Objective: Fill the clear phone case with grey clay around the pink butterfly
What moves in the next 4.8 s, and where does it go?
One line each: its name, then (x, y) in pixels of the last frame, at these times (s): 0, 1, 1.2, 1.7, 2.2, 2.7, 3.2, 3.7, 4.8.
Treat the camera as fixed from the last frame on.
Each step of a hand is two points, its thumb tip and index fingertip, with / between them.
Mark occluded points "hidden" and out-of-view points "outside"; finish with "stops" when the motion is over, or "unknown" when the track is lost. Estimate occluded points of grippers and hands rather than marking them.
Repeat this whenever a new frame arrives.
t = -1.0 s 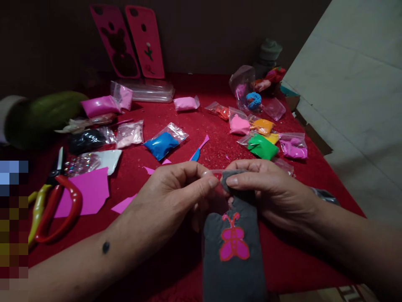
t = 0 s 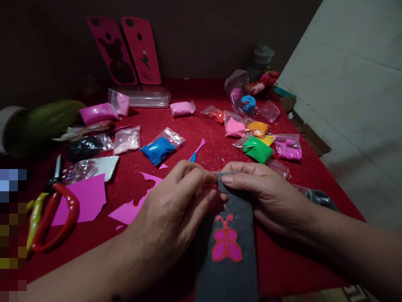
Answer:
clear phone case with grey clay and pink butterfly: (227, 239) (233, 242) (234, 246) (230, 244) (226, 234) (225, 242) (223, 243) (227, 245) (229, 227)
left hand: (212, 191)/(222, 182) (217, 198)/(217, 194) (219, 202)/(221, 196) (217, 195)/(217, 194) (210, 177)/(204, 167) (219, 178)/(208, 164) (215, 179)/(208, 168) (220, 182)/(216, 182) (208, 175)/(208, 174)
right hand: (218, 182)/(224, 187) (217, 189)/(221, 192) (216, 197)/(223, 195) (215, 195)/(221, 194) (221, 180)/(216, 184) (219, 198)/(205, 199) (218, 183)/(223, 189) (214, 183)/(220, 193) (230, 159)/(227, 171)

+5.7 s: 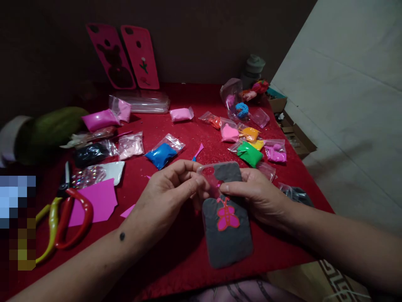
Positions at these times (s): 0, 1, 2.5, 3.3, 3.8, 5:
clear phone case with grey clay and pink butterfly: (226, 213) (225, 215) (227, 188) stops
plastic bag of grey clay: (296, 195) (296, 195) (284, 243) (291, 226) (286, 220) (267, 231)
left hand: (207, 178)/(205, 172) (208, 176)/(205, 174) (250, 228)/(253, 230) (249, 195)/(248, 207) (217, 181)/(219, 187) (246, 230)/(244, 239)
right hand: (218, 189)/(216, 189) (299, 188)/(289, 159) (276, 237)/(268, 223) (283, 225)/(280, 209) (279, 223)/(276, 205) (257, 232)/(263, 205)

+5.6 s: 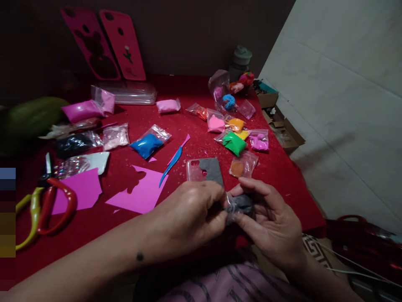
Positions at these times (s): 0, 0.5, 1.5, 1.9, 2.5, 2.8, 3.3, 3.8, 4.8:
plastic bag of grey clay: (239, 206) (239, 205) (241, 209) (240, 211) (240, 208) (241, 208) (242, 208) (250, 227) (266, 188)
left hand: (221, 215)/(220, 221) (222, 207)/(225, 205) (228, 211)/(237, 217) (231, 211)/(233, 217) (222, 197)/(223, 203) (221, 204)/(231, 205) (228, 210)/(227, 214) (233, 235)/(240, 234) (220, 179)/(219, 197)
right hand: (232, 211)/(240, 180) (231, 211)/(240, 180) (234, 219)/(232, 181) (231, 219)/(229, 183) (234, 218)/(232, 181) (236, 217)/(234, 182) (232, 217)/(233, 183) (242, 231)/(237, 221) (263, 194)/(264, 173)

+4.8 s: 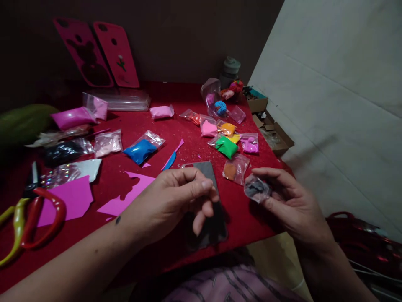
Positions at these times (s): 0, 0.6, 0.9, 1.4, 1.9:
plastic bag of grey clay: (257, 189) (230, 207) (230, 206) (230, 213) (249, 200)
left hand: (213, 181)/(212, 198) (214, 208)/(219, 207) (213, 207)/(210, 215) (219, 220)/(226, 224) (210, 196)/(209, 197)
right hand: (254, 194)/(255, 174) (227, 212)/(222, 185) (227, 209)/(226, 182) (225, 216)/(216, 186) (251, 197)/(246, 172)

